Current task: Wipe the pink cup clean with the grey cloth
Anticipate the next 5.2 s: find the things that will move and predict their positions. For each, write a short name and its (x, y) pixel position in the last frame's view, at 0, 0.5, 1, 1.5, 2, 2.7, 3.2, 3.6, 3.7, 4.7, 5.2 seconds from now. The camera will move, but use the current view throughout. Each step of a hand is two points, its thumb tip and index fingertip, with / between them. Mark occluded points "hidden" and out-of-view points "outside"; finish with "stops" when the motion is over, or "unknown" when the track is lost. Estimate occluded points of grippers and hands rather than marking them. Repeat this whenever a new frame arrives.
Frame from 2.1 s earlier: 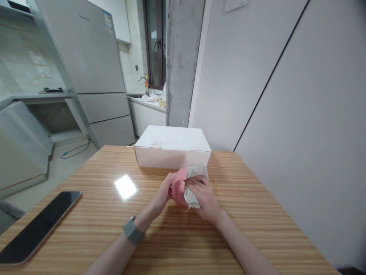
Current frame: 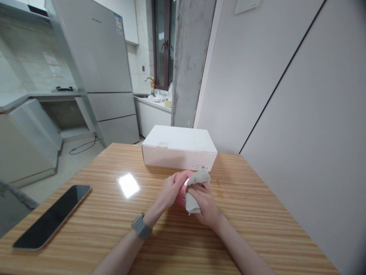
pink faceted cup: (184, 189) (187, 177) (188, 191) (189, 179) (194, 191) (199, 193) (189, 178) (196, 184) (196, 184) (182, 172) (193, 183)
grey cloth: (196, 190) (201, 185) (205, 180) (202, 179) (202, 174) (207, 174) (203, 176) (213, 176) (216, 177) (194, 198) (211, 173)
left hand: (186, 174)/(189, 179) (183, 172)/(186, 171) (179, 171)/(191, 177) (180, 170)/(189, 166) (184, 173)/(194, 182) (185, 175)/(194, 183) (189, 180)/(187, 177) (201, 202)/(184, 164) (200, 206)/(189, 164) (192, 186)/(171, 160) (199, 195)/(183, 170)

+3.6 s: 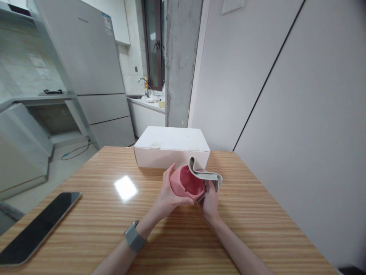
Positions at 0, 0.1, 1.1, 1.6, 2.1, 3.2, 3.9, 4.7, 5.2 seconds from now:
pink faceted cup: (188, 183) (187, 183) (174, 172) (185, 183) (181, 178) (188, 188) (181, 178) (215, 182) (223, 182)
grey cloth: (206, 175) (208, 176) (187, 198) (203, 172) (185, 206) (197, 169) (193, 200) (233, 247) (243, 245)
left hand: (193, 201)/(176, 164) (192, 206)/(180, 164) (184, 186)/(163, 160) (191, 195)/(176, 170) (189, 193)/(170, 166) (190, 203)/(182, 172) (188, 190)/(172, 166) (222, 196)/(210, 172) (231, 193)/(212, 166)
right hand: (207, 176)/(203, 171) (209, 172)/(204, 169) (188, 177)/(179, 178) (203, 169)/(194, 168) (185, 181)/(178, 180) (199, 173)/(189, 174) (194, 182)/(183, 179) (247, 238)/(233, 231) (253, 236)/(242, 228)

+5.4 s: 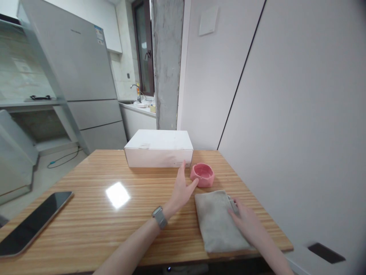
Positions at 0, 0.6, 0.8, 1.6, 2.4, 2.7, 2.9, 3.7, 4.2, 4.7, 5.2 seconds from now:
pink faceted cup: (202, 175) (202, 175) (202, 175) (202, 175) (202, 175) (202, 175) (202, 175) (205, 174) (138, 172) (130, 172) (121, 173)
grey cloth: (220, 221) (222, 220) (222, 220) (222, 220) (222, 220) (222, 220) (222, 220) (222, 220) (222, 220) (222, 219) (188, 229)
left hand: (196, 180)/(186, 162) (161, 220)/(159, 230) (161, 220)/(159, 229) (160, 219)/(160, 227) (160, 218)/(158, 226) (160, 220)/(159, 226) (160, 220)/(159, 226) (214, 181)/(201, 161) (146, 174)/(134, 157) unknown
right hand: (230, 207)/(228, 200) (170, 220)/(167, 227) (170, 222)/(167, 230) (169, 219)/(167, 227) (167, 221)/(167, 230) (168, 221)/(167, 231) (167, 221)/(167, 231) (169, 222)/(168, 227) (168, 222)/(167, 230) (198, 235)/(202, 229) (164, 245)/(157, 231)

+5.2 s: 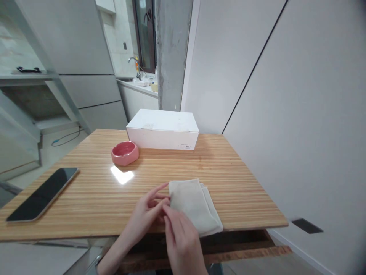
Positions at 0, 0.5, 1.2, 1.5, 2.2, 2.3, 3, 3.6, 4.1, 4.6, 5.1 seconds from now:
grey cloth: (194, 206) (192, 207) (110, 203) (107, 202) (93, 199) stops
left hand: (167, 198)/(167, 184) (172, 209)/(172, 198) (100, 202)/(102, 190) unknown
right hand: (171, 219)/(164, 207) (189, 234)/(180, 224) (191, 221)/(186, 209) (195, 209)/(191, 208) (176, 201)/(176, 209) stops

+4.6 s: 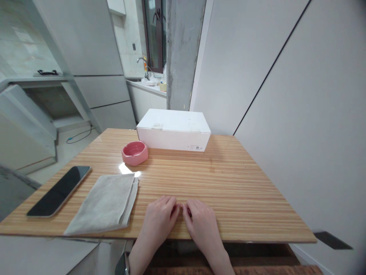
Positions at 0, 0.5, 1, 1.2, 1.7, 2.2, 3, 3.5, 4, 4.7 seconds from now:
pink faceted cup: (135, 154) (135, 154) (138, 153) (146, 152) (177, 155) (176, 157) (176, 157) (176, 157) (177, 156) (183, 171)
grey cloth: (106, 204) (106, 204) (106, 204) (106, 204) (106, 204) (106, 204) (151, 197) (209, 216) (206, 162) (191, 149)
left hand: (176, 204)/(175, 212) (176, 207)/(174, 216) (144, 154)/(133, 144) (152, 154)/(142, 142) (182, 161)/(177, 146) (164, 198)/(155, 156) (144, 214)/(146, 203) (187, 185)/(186, 169) (184, 164)/(174, 146) (174, 154)/(186, 159)
right hand: (187, 206)/(187, 216) (186, 206)/(187, 216) (187, 205)/(187, 215) (187, 205)/(187, 214) (188, 205)/(188, 215) (187, 206)/(187, 216) (190, 205)/(176, 201) (212, 200)/(201, 198) (206, 156)/(204, 155) (195, 162)/(188, 155)

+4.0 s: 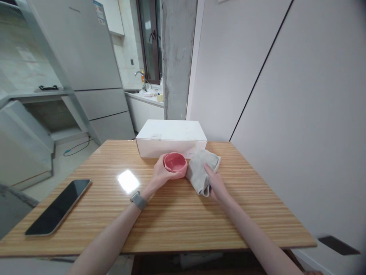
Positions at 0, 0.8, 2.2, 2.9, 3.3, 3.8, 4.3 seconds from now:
pink faceted cup: (176, 165) (182, 180) (176, 172) (180, 168) (173, 179) (180, 172) (175, 177)
grey cloth: (202, 170) (186, 159) (186, 173) (190, 173) (187, 184) (193, 177) (191, 181)
left hand: (183, 173)/(172, 156) (172, 164)/(184, 168) (170, 162)/(176, 167) (176, 169)/(181, 163) (171, 163)/(179, 172) (176, 170)/(184, 170) (172, 165)/(182, 169)
right hand: (203, 164)/(201, 163) (192, 170)/(186, 163) (182, 189)/(175, 174) (183, 190)/(179, 172) (181, 195)/(173, 185) (183, 194)/(178, 176) (181, 195)/(175, 179)

